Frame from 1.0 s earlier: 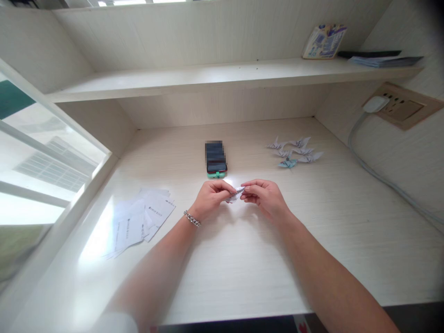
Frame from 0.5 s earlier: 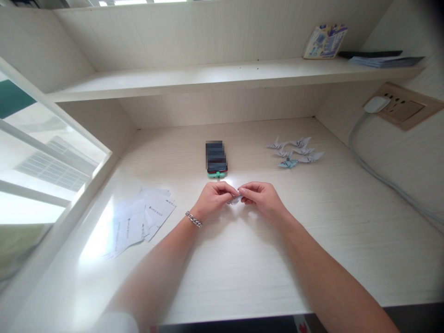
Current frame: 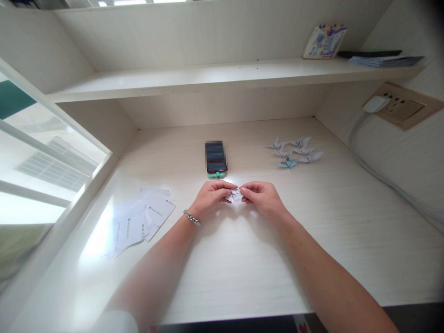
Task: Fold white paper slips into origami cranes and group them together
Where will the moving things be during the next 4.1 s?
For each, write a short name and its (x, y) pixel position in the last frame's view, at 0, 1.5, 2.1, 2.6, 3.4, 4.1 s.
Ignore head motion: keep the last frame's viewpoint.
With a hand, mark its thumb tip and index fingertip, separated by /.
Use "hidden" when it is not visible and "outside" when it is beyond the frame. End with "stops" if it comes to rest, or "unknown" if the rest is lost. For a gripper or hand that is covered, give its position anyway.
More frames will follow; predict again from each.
left hand: (232, 192)/(237, 188) (234, 191)/(229, 183) (233, 191)/(229, 183) (236, 194)/(234, 186) (235, 188)/(236, 188) (234, 189)/(234, 193)

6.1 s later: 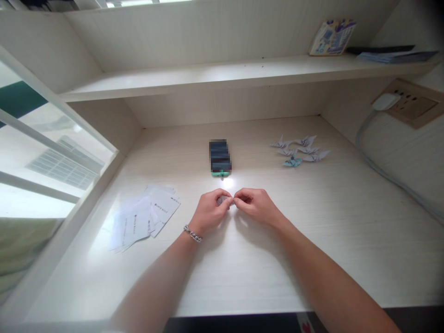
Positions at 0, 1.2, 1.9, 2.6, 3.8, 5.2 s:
partly folded white paper slip: (228, 200) (229, 200) (231, 195) (234, 207) (239, 201) (231, 195)
right hand: (238, 201)/(235, 206) (242, 202)/(239, 205) (235, 192)/(233, 194) (237, 192)/(236, 196) (243, 187)/(243, 192) (238, 193)/(235, 195)

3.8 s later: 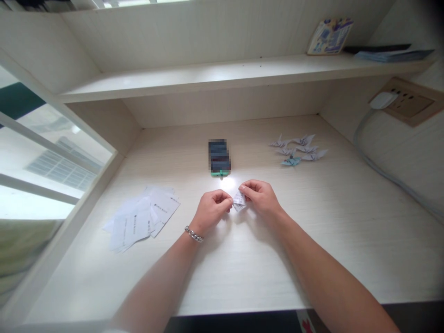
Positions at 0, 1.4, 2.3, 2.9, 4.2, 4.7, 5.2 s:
partly folded white paper slip: (238, 200) (230, 195) (229, 193) (230, 192) (231, 194) stops
left hand: (231, 202)/(233, 205) (227, 192)/(228, 195) (227, 193)/(229, 190) (227, 193)/(229, 190) (229, 192)/(230, 195) stops
right hand: (241, 186)/(241, 191) (237, 193)/(234, 194) (238, 188)/(237, 192) (228, 199)/(233, 180) (236, 188)/(236, 190) (239, 191)/(233, 189) (239, 190)/(236, 191)

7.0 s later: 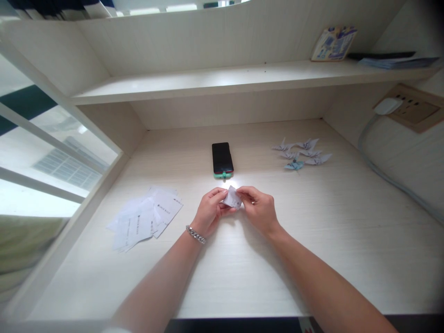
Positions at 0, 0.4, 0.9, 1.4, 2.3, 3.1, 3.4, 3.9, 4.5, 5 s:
partly folded white paper slip: (232, 198) (231, 194) (233, 196) (238, 195) (240, 203) (232, 205) (234, 204) (235, 204) (235, 203) (231, 205)
left hand: (230, 192)/(231, 195) (228, 190)/(230, 194) (228, 192)/(225, 188) (237, 203)/(234, 188) (236, 203)/(240, 198) (233, 201)/(237, 197) (232, 202)/(238, 198) (231, 206)/(240, 200) (237, 210)/(243, 194) (233, 202)/(238, 195)
right hand: (243, 195)/(236, 193) (240, 194)/(235, 193) (235, 199)/(235, 202) (240, 190)/(236, 196) (245, 189)/(239, 195) (235, 201)/(232, 196) (239, 199)/(235, 195) (245, 195)/(236, 193) (241, 197)/(235, 194) (237, 198)/(232, 194)

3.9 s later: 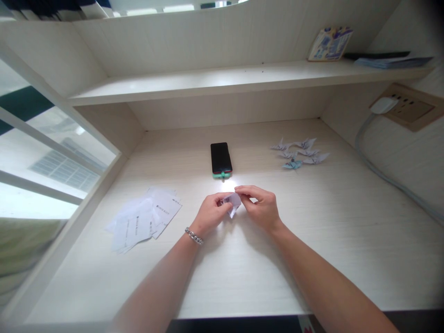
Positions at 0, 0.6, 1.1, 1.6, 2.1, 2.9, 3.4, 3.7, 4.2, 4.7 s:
partly folded white paper slip: (233, 203) (233, 203) (230, 205) (224, 199) (222, 199) (207, 191) (210, 191) (211, 191) (212, 192) (222, 195)
left hand: (230, 206)/(239, 200) (235, 210)/(241, 194) (232, 202)/(236, 195) (225, 195)/(229, 193) (223, 194)/(227, 193) (210, 183)/(214, 185) (213, 184)/(217, 187) (213, 183)/(216, 187) (215, 184)/(216, 187) (223, 192)/(224, 186)
right hand: (243, 195)/(235, 193) (239, 197)/(233, 194) (235, 198)/(230, 194) (241, 181)/(237, 177) (224, 162)/(225, 158) (227, 162)/(224, 160) (226, 149)/(228, 146) (237, 157)/(231, 157) (235, 164)/(229, 166) (226, 188)/(224, 192)

